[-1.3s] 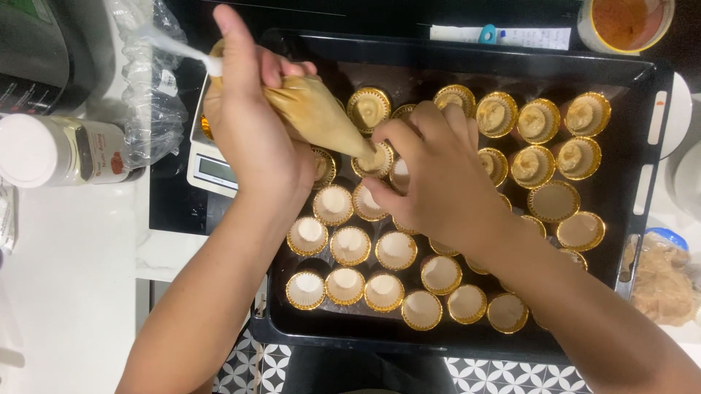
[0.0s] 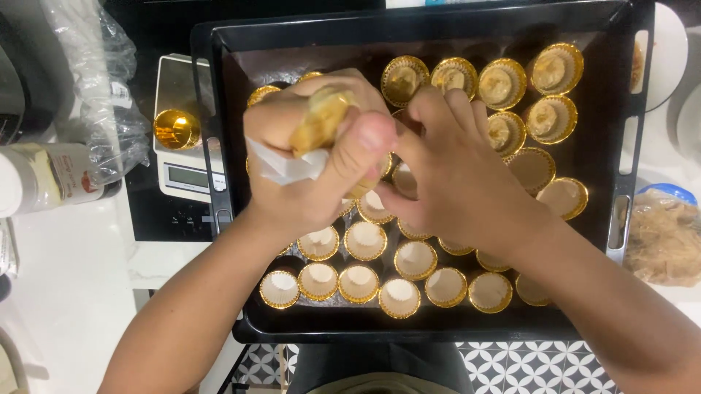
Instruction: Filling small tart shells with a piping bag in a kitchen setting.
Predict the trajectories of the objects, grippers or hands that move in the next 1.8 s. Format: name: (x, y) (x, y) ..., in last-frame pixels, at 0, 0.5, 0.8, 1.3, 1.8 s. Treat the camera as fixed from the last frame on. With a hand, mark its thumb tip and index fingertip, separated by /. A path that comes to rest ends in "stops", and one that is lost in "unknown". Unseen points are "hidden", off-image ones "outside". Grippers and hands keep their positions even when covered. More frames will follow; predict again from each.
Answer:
piping bag of tan batter: (331, 134) (335, 126) (328, 126) (328, 123) (325, 117)
left hand: (390, 119)/(366, 160) (388, 109)/(362, 164) (382, 108)/(359, 167) (382, 105)/(364, 160) (378, 92)/(364, 152)
right hand: (385, 189)/(383, 137) (383, 194)/(374, 145) (378, 197)/(376, 152) (379, 200)/(380, 161) (386, 186)/(378, 142)

